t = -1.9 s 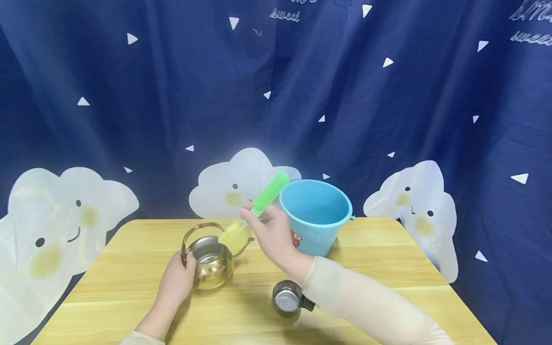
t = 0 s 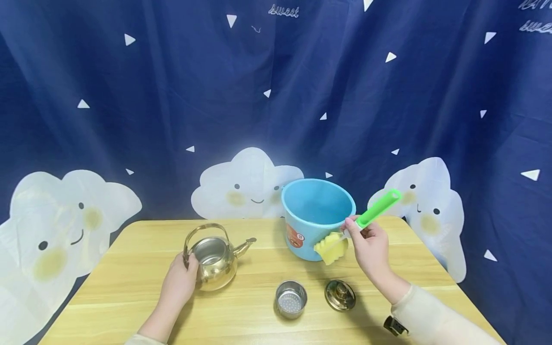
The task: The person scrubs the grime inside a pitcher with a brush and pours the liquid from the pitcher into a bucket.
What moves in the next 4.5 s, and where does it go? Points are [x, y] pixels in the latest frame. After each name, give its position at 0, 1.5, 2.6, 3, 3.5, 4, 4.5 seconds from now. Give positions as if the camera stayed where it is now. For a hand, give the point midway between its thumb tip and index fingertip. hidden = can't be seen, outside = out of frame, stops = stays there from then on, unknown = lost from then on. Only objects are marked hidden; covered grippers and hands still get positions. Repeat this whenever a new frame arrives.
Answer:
sponge brush with green handle and yellow head: [358, 225] [386, 223] [380, 230] [377, 234] [374, 238] [371, 248] [370, 252]
right hand: [346, 222] [378, 218] [373, 231] [372, 232] [369, 238] [373, 248] [373, 253]

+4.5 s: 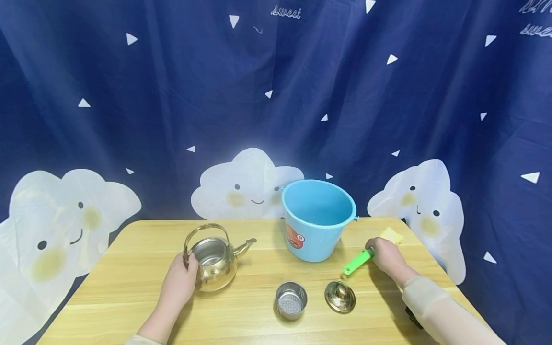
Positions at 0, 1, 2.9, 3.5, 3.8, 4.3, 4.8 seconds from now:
right hand: [373, 255] [371, 255] [365, 257] [352, 259] [340, 259] [324, 256] [304, 255]

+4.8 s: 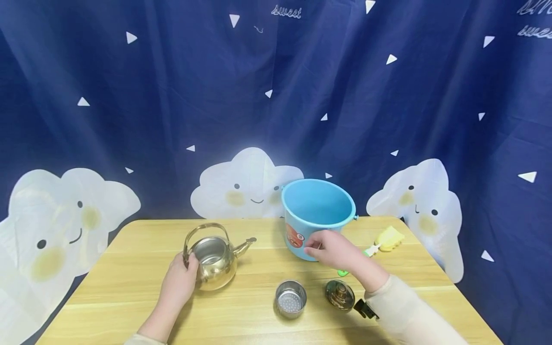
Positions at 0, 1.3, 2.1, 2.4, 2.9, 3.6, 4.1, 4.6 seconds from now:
right hand: [304, 254] [265, 244] [253, 250] [248, 250] [241, 250] [236, 254] [230, 253] [230, 252]

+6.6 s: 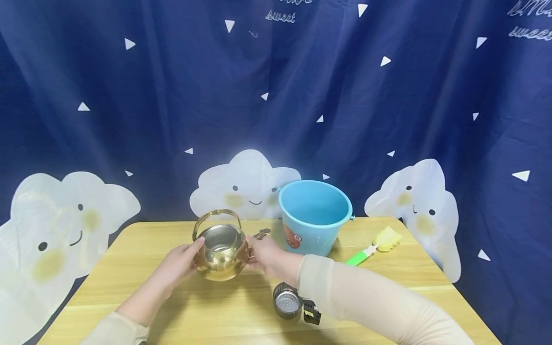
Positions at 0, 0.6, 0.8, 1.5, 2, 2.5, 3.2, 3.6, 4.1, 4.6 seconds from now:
gold metal teapot-style pitcher: [221, 252] [234, 233] [240, 226] [270, 206] [288, 189] [301, 183] [306, 181] [308, 181] stops
left hand: [201, 249] [214, 228] [220, 220] [250, 199] [268, 179] [281, 172] [286, 172] [288, 175] [288, 177] [289, 182]
right hand: [242, 242] [256, 224] [263, 218] [292, 200] [311, 184] [325, 177] [331, 176] stops

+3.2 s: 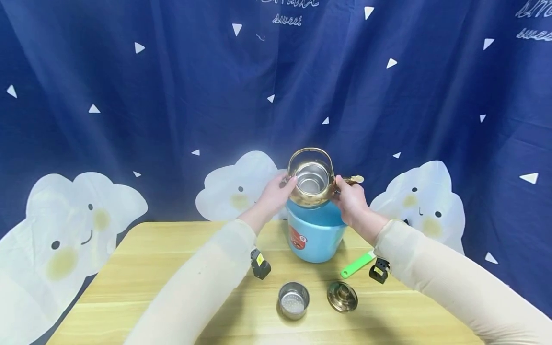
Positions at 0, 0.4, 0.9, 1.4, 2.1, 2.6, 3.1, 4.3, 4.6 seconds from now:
gold metal teapot-style pitcher: [311, 183] [313, 183] [315, 183] [316, 183] [317, 180] [318, 179] stops
left hand: [291, 174] [294, 177] [294, 179] [294, 183] [297, 183] stops
right hand: [336, 177] [339, 178] [339, 177] [339, 177] [343, 174] [343, 174] [346, 175] stops

